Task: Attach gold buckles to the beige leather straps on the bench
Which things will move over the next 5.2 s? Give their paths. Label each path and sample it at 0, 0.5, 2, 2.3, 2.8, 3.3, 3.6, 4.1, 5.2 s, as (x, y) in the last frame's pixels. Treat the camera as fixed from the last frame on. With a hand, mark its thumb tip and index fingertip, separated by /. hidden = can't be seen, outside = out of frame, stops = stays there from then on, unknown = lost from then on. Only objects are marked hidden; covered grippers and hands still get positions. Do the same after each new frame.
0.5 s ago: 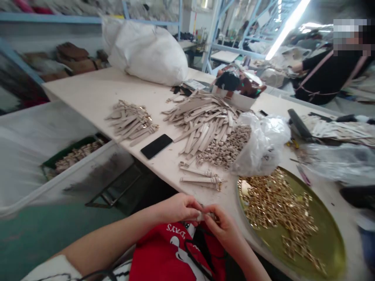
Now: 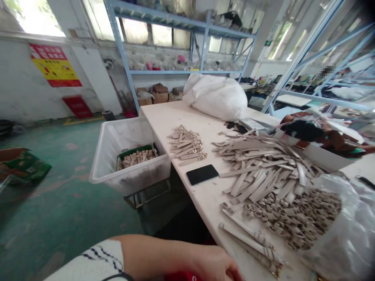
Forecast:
beige leather strap with gold buckle: outside outside outside outside outside (252, 280) (258, 246) (247, 241) (247, 241)
beige leather strap: hidden hidden hidden hidden hidden hidden hidden (242, 168) (222, 255)
left hand: outside outside outside outside outside outside (269, 257)/(256, 256) (238, 175)/(236, 172) (263, 248)/(255, 245)

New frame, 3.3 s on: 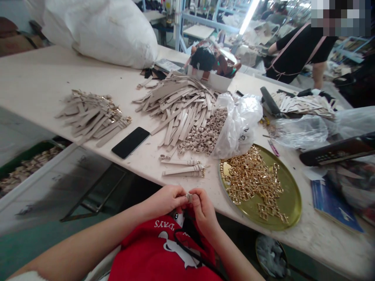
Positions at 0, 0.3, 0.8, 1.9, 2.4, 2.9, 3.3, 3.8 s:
beige leather strap with gold buckle: (188, 197) (188, 174) (182, 176) stops
beige leather strap: hidden hidden (163, 120) (152, 207) (153, 188) (159, 185) (167, 184) (172, 193)
small beige leather loop: hidden hidden hidden hidden hidden (186, 146) (187, 164) (194, 165)
left hand: (190, 200)/(186, 207) (190, 178)/(185, 182) (162, 129)/(161, 127) (178, 178)/(178, 178) (170, 162)/(175, 166) (173, 159)/(175, 162) (180, 168)/(184, 172) (188, 178)/(191, 184)
right hand: (195, 197)/(190, 196) (191, 175)/(187, 174) (187, 166)/(188, 159) (186, 177)/(182, 182) (180, 151)/(180, 150) (186, 146)/(187, 146) (188, 160)/(187, 166) (191, 167)/(192, 176)

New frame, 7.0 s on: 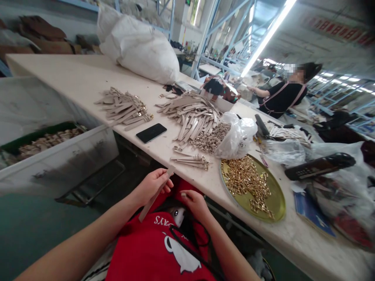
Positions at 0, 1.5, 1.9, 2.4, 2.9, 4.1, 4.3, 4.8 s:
beige leather strap: (156, 194) (192, 166) (197, 160) (198, 159) (194, 164) (201, 166) (202, 167) (197, 167)
gold buckle: hidden hidden hidden hidden (224, 160) (212, 160) (210, 164) (199, 170)
small beige leather loop: (183, 194) (195, 164) hidden hidden hidden hidden hidden hidden
left hand: (171, 175)/(172, 177) (197, 163)/(197, 164) (199, 157)/(196, 164) (202, 157)/(198, 164) (200, 161)/(197, 167) (203, 167)/(199, 174) (203, 170)/(201, 174) (202, 167)/(196, 174)
right hand: (182, 195)/(179, 192) (197, 164)/(196, 164) (222, 162)/(222, 161) (228, 161)/(226, 162) (223, 163)/(222, 161) (217, 159)/(216, 158) (213, 163)/(210, 162) (202, 166)/(200, 168)

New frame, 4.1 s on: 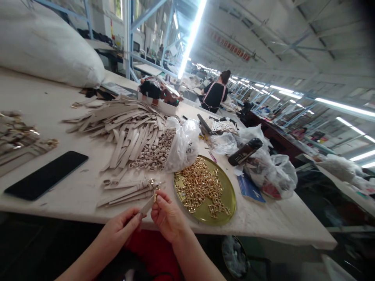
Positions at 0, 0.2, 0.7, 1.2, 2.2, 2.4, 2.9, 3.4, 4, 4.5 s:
beige leather strap: (142, 212) (142, 218) (122, 227) (128, 224) (104, 204) (115, 204) (121, 208) (119, 244) (115, 264) (125, 258)
gold buckle: (155, 198) (153, 208) (135, 227) (132, 225) (117, 200) (125, 201) (125, 208) (133, 251) (146, 240) (148, 237)
small beige leather loop: hidden hidden hidden hidden (147, 179) (137, 196) (134, 209) (130, 232) (132, 248) (138, 246)
left hand: (144, 215)/(142, 225) (143, 223)/(144, 226) (138, 223)/(133, 234) (140, 230)/(132, 239) (123, 200)/(126, 209) (133, 201)/(134, 211) (133, 210)/(137, 205) (133, 231)/(126, 235) (132, 258)/(140, 243) (140, 249)/(146, 237)
right hand: (159, 197)/(160, 192) (155, 206)/(154, 201) (141, 217)/(138, 221) (139, 225)/(143, 228) (146, 178)/(148, 182) (138, 196)/(141, 195) (141, 202)/(139, 205) (134, 236)/(135, 236) (140, 240)/(140, 238) (142, 237)/(141, 241)

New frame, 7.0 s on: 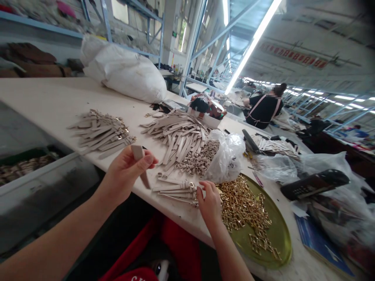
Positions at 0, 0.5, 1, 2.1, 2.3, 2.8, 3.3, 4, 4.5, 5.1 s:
beige leather strap: (141, 165) (153, 217) (172, 209) (180, 214) (191, 204) (185, 211) (188, 227) (183, 227) (187, 222) (190, 226)
gold buckle: hidden hidden hidden (216, 197) (203, 203) (194, 215) (194, 221) (187, 227) (184, 221) (186, 224)
small beige leather loop: hidden (193, 173) (176, 209) (183, 213) hidden hidden hidden hidden hidden hidden
left hand: (154, 159)/(147, 161) (172, 196)/(176, 192) (176, 211)/(176, 205) (190, 213)/(186, 219) (200, 207)/(197, 209) (194, 214)/(192, 217) (190, 228)/(188, 239) (185, 232)/(181, 239) (186, 227)/(181, 234) (188, 231)/(183, 240)
right hand: (199, 188)/(199, 184) (193, 175)/(193, 177) (179, 207)/(177, 205) (217, 198)/(217, 199) (202, 202)/(204, 204) (196, 215)/(195, 215) (198, 218)/(195, 215) (193, 223)/(187, 227) (191, 223)/(191, 226) (191, 228)/(194, 229)

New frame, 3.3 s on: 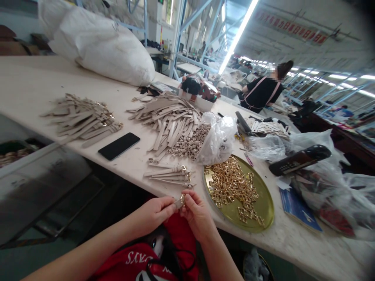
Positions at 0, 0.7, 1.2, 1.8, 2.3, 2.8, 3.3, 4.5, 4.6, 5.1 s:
beige leather strap: (176, 205) (172, 206) (176, 202) (179, 204) (176, 208) (179, 211) (176, 207) (171, 180) (172, 187) (169, 199)
gold buckle: (183, 200) (176, 205) (174, 201) (175, 203) (174, 210) (174, 209) (170, 204) hidden hidden (162, 196)
small beige leather loop: hidden hidden hidden hidden hidden hidden hidden (178, 179) (178, 186) (171, 199)
left hand: (178, 206)/(177, 216) (174, 210)/(170, 217) (175, 206)/(171, 212) (177, 209)/(173, 217) (174, 213)/(171, 221) (178, 213)/(173, 220) (178, 213)/(166, 218) (171, 183)/(169, 192) (172, 190)/(168, 199) (168, 200)/(172, 194)
right hand: (186, 197)/(184, 194) (181, 202)/(177, 206) (180, 202)/(181, 205) (180, 206)/(183, 207) (178, 208)/(181, 209) (180, 214)/(184, 215) (176, 209)/(180, 208) (178, 180)/(178, 177) (177, 186)/(178, 183) (183, 193)/(176, 198)

